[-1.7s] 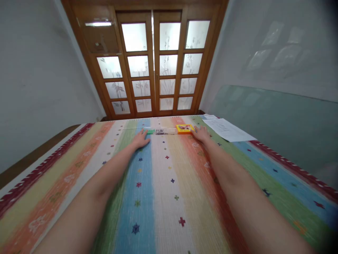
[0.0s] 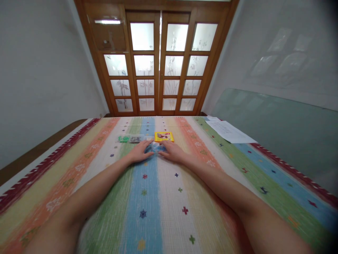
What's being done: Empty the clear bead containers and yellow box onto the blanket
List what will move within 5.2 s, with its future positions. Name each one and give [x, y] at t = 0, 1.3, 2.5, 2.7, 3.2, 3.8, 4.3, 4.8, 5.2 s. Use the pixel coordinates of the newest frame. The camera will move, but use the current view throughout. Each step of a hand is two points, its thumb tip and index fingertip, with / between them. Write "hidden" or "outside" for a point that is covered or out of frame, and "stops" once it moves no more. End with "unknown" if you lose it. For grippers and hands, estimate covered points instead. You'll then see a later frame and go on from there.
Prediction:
yellow box: [164, 136] [164, 136] [164, 136] [164, 136] [164, 136] [164, 136] [163, 138] [162, 138] [154, 136]
clear container for blue beads: [156, 147] [152, 147] [149, 145] [149, 143] [152, 141] [181, 138] stops
pile of colored beads: [156, 149] [152, 147] [146, 152] stops
left hand: [153, 154]/[154, 141] [146, 152]/[148, 137] [138, 147]/[145, 136] [142, 148]/[145, 135] [150, 147]/[149, 137] [151, 157]/[154, 149] [151, 156]/[156, 153] [150, 153]/[154, 149] [145, 141]/[146, 135]
right hand: [159, 153]/[159, 146] [159, 144]/[155, 141] [157, 151]/[153, 146] [156, 150]/[152, 144] [159, 145]/[156, 137] [184, 139]/[182, 134] [166, 144]/[164, 134] [165, 144]/[162, 135] [157, 145]/[156, 133]

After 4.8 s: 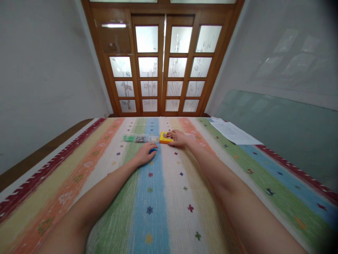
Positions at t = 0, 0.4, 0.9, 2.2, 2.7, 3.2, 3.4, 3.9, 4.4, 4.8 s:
yellow box: [167, 138] [161, 136] [154, 138] [151, 137] [153, 135] [164, 131] [170, 124] [165, 134] [165, 135] [169, 135]
left hand: [155, 152]/[159, 149] [151, 140]/[152, 135] [146, 137]/[148, 134] [144, 136]/[147, 132] [147, 133]/[152, 131] [150, 140]/[150, 136] [146, 141]/[147, 139] [148, 146]/[150, 145] [150, 148]/[152, 147] [148, 146]/[150, 143]
right hand: [169, 144]/[167, 135] [162, 145]/[161, 133] [156, 142]/[156, 132] [162, 148]/[159, 136] [154, 146]/[157, 128] [165, 138]/[166, 126] [168, 134]/[171, 121] [168, 141]/[167, 133] [163, 140]/[163, 134] [154, 143]/[153, 137]

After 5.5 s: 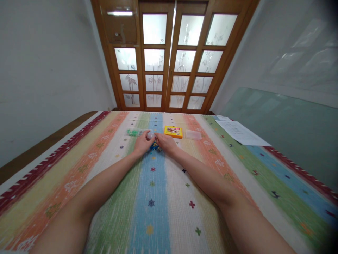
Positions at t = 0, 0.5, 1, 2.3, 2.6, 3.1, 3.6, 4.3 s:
left hand: [155, 137]/[151, 131] [152, 140]/[153, 129] [146, 139]/[153, 130] [150, 139]/[153, 128] [155, 139]/[153, 130] [143, 135]/[145, 132] [141, 136]/[143, 133] [147, 133]/[143, 125]
right hand: [157, 139]/[155, 136] [163, 134]/[160, 130] [163, 138]/[158, 134] [160, 139]/[157, 134] [157, 140]/[156, 133] [161, 135]/[159, 131] [151, 135]/[151, 130] [148, 134]/[148, 128]

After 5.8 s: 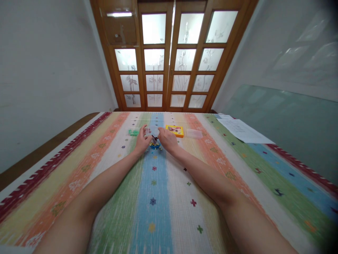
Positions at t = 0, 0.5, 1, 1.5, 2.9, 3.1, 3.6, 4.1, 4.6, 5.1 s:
clear container for green beads: [134, 132] [134, 132] hidden hidden [132, 133] [132, 132] [149, 132] [154, 134] [157, 132] [156, 131]
left hand: [151, 137]/[148, 125] [146, 137]/[149, 129] [142, 134]/[146, 129] [144, 132]/[147, 128] [133, 137]/[131, 131] [135, 134]/[130, 128] [154, 137]/[149, 126] [158, 138]/[155, 128] [152, 138]/[152, 126] [148, 139]/[154, 133]
right hand: [161, 134]/[159, 131] [164, 133]/[161, 130] [162, 138]/[159, 136] [159, 140]/[156, 135] [150, 133]/[147, 130] [150, 133]/[147, 129] [155, 138]/[152, 134] [161, 136]/[159, 133] [169, 131]/[166, 129] [170, 133]/[166, 133]

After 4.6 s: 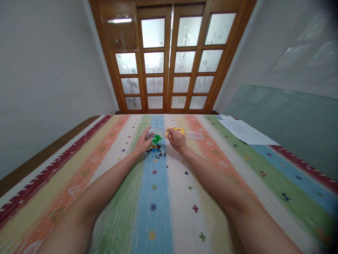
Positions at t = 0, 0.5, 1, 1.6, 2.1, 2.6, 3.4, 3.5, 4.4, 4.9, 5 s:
yellow box: [176, 131] [176, 131] [176, 131] [176, 131] [176, 131] [176, 131] [172, 132] [169, 132] [153, 129] stops
clear container for blue beads: [195, 135] [195, 135] [195, 135] [195, 135] [193, 135] [191, 135] [188, 134] [185, 134] [168, 132] stops
clear container for dark beads: hidden hidden hidden [150, 133] [150, 133] [150, 133] [149, 133] [146, 132] [131, 130] stops
clear container for green beads: [157, 135] [156, 134] [154, 134] [143, 127] [137, 132] [141, 133] [139, 132] [137, 132] [120, 129] stops
left hand: [151, 141]/[152, 129] [148, 142]/[154, 135] [152, 136]/[153, 129] [143, 128]/[137, 121] [133, 132]/[129, 127] [143, 135]/[144, 132] [143, 134]/[144, 132] [140, 134]/[142, 132] [126, 131]/[127, 128] [167, 165]/[169, 150] [169, 162]/[171, 150]
right hand: [169, 133]/[166, 132] [169, 136]/[166, 136] [161, 140]/[159, 135] [169, 133]/[167, 130] [186, 133]/[187, 132] [181, 138]/[181, 132] [180, 137]/[179, 134] [177, 137]/[177, 135] [160, 133]/[160, 131] [176, 136]/[173, 134] [175, 136]/[172, 135]

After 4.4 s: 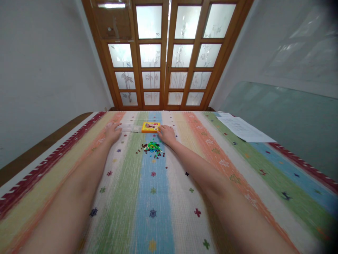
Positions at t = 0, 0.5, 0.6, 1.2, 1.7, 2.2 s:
pile of colored beads: [153, 147] [151, 147] [151, 147] [153, 147] [151, 146] [146, 143]
left hand: [121, 129]/[122, 125] [166, 165]/[168, 150] [168, 162]/[170, 150] [165, 149]/[166, 144] [153, 147]/[155, 142] [143, 147]/[143, 138]
right hand: [159, 131]/[158, 129] [175, 134]/[172, 133] [174, 135]/[171, 133] [170, 138]/[167, 138] [159, 150]/[156, 141] [149, 149]/[147, 140]

